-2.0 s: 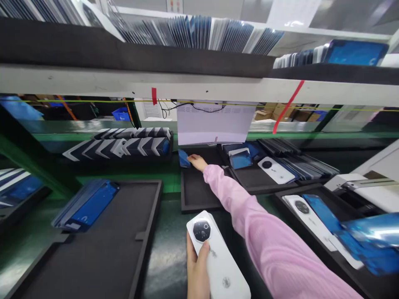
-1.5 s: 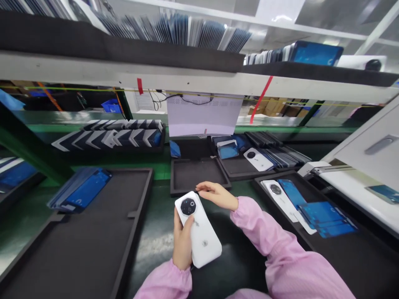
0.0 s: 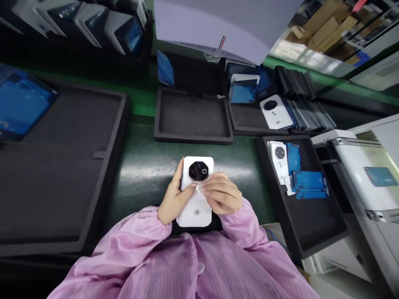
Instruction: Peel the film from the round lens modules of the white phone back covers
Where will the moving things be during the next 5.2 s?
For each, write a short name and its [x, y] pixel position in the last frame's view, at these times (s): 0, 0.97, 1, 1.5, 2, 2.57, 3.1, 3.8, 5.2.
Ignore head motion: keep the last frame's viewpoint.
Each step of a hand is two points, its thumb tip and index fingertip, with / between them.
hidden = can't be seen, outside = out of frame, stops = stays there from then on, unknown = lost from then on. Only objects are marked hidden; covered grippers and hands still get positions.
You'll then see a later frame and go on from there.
stack of white phone back covers: [196, 193] [195, 191] [195, 191] [195, 192] [196, 193] [193, 191] [195, 191] [195, 192] [192, 201]
white phone back cover: hidden hidden hidden hidden hidden [218, 177] [211, 171] [211, 171] hidden
right hand: [207, 193]/[204, 197] [206, 197]/[203, 204] [207, 197]/[203, 204] [205, 192]/[201, 198] [202, 180]/[212, 155] [222, 164]/[229, 153] [203, 170]/[208, 167] [204, 192]/[207, 190] [219, 170]/[226, 154]

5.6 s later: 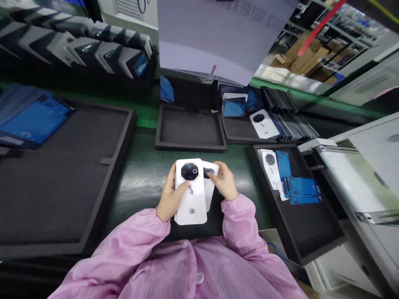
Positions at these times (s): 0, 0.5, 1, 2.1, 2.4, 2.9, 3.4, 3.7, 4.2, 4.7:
white phone back cover: hidden hidden hidden hidden [195, 185] [224, 171] [207, 176] stops
left hand: [188, 179]/[177, 162] [193, 185]/[182, 163] [191, 181]/[180, 162] [191, 181]/[178, 162] [192, 182]/[180, 163] [188, 180]/[177, 163] [192, 184]/[182, 164] [194, 187]/[185, 165] [191, 182]/[179, 162] [192, 182]/[180, 162]
right hand: [209, 173]/[214, 164] [200, 172]/[204, 172] [200, 190]/[200, 190] [201, 190]/[197, 192] [200, 180]/[203, 167] [231, 164]/[242, 153] [205, 175]/[209, 169] [205, 176]/[207, 178] [201, 192]/[204, 189] [202, 192]/[204, 190]

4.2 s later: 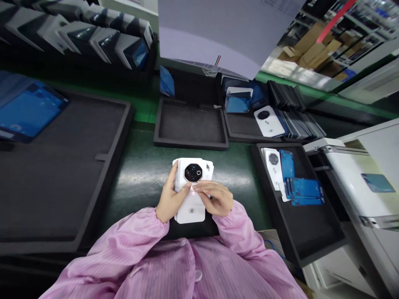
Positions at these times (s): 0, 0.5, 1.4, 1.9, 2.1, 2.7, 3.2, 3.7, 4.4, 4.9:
white phone back cover: hidden hidden [215, 179] [210, 171] [210, 171] [210, 171] [210, 171] [210, 171] [210, 171] hidden
white phone back cover: hidden hidden hidden hidden hidden hidden hidden hidden [197, 191] [216, 181]
right hand: [200, 193]/[203, 192] [202, 193]/[203, 193] [219, 169]/[228, 156] [203, 176]/[206, 171] [205, 175]/[206, 174] [200, 192]/[199, 198] [200, 195]/[204, 195] [200, 195]/[202, 195] [202, 180]/[208, 162] [219, 170]/[226, 158]

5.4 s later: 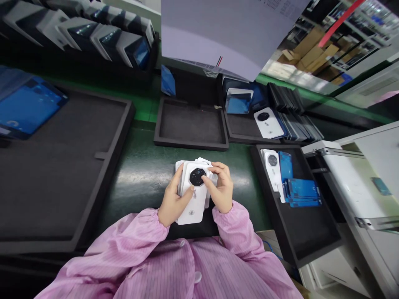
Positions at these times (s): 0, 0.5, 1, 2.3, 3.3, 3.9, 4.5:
white phone back cover: hidden hidden hidden hidden [228, 174] [210, 171] [210, 171]
right hand: [205, 176]/[208, 171] [202, 187]/[199, 192] [198, 197]/[206, 195] [198, 197]/[197, 199] [234, 166]/[247, 156] [204, 176]/[208, 171] [197, 194]/[198, 198]

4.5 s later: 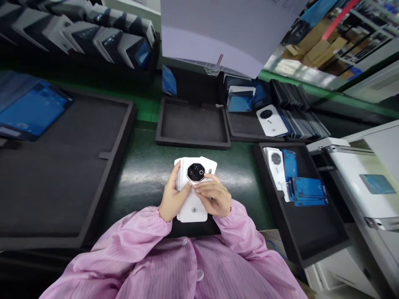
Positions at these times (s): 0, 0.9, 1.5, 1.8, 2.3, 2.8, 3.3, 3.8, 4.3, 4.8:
white phone back cover: hidden hidden [198, 193] [232, 174] [211, 176] stops
right hand: [199, 193]/[200, 196] [201, 194]/[200, 198] [203, 179]/[211, 161] [242, 164]/[253, 155] [213, 174]/[215, 169] [206, 180]/[207, 183] [200, 197]/[199, 197] [200, 199]/[200, 199] [203, 193]/[202, 193] [231, 169]/[240, 154]

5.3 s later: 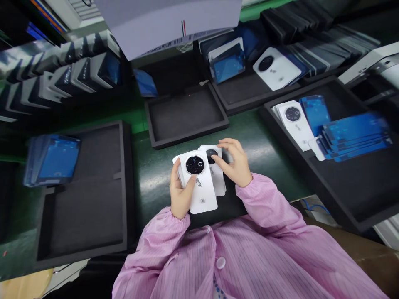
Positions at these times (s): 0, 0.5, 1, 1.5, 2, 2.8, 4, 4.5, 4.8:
stack of white phone back covers: [198, 183] [201, 184] [200, 184] [200, 183] [200, 184] [200, 188] [193, 185] [194, 191] [193, 190]
left hand: [195, 175]/[180, 159] [201, 179]/[188, 162] [197, 177]/[183, 159] [196, 177]/[183, 160] [197, 178]/[183, 160] [196, 177]/[184, 161] [190, 176]/[177, 160] [189, 179]/[178, 162] [187, 179]/[172, 160]
right hand: [212, 157]/[215, 149] [209, 165]/[211, 165] [203, 188]/[198, 189] [204, 192]/[199, 194] [204, 192]/[200, 194] [215, 153]/[215, 137] outside outside/[244, 14] [230, 103]/[210, 117]

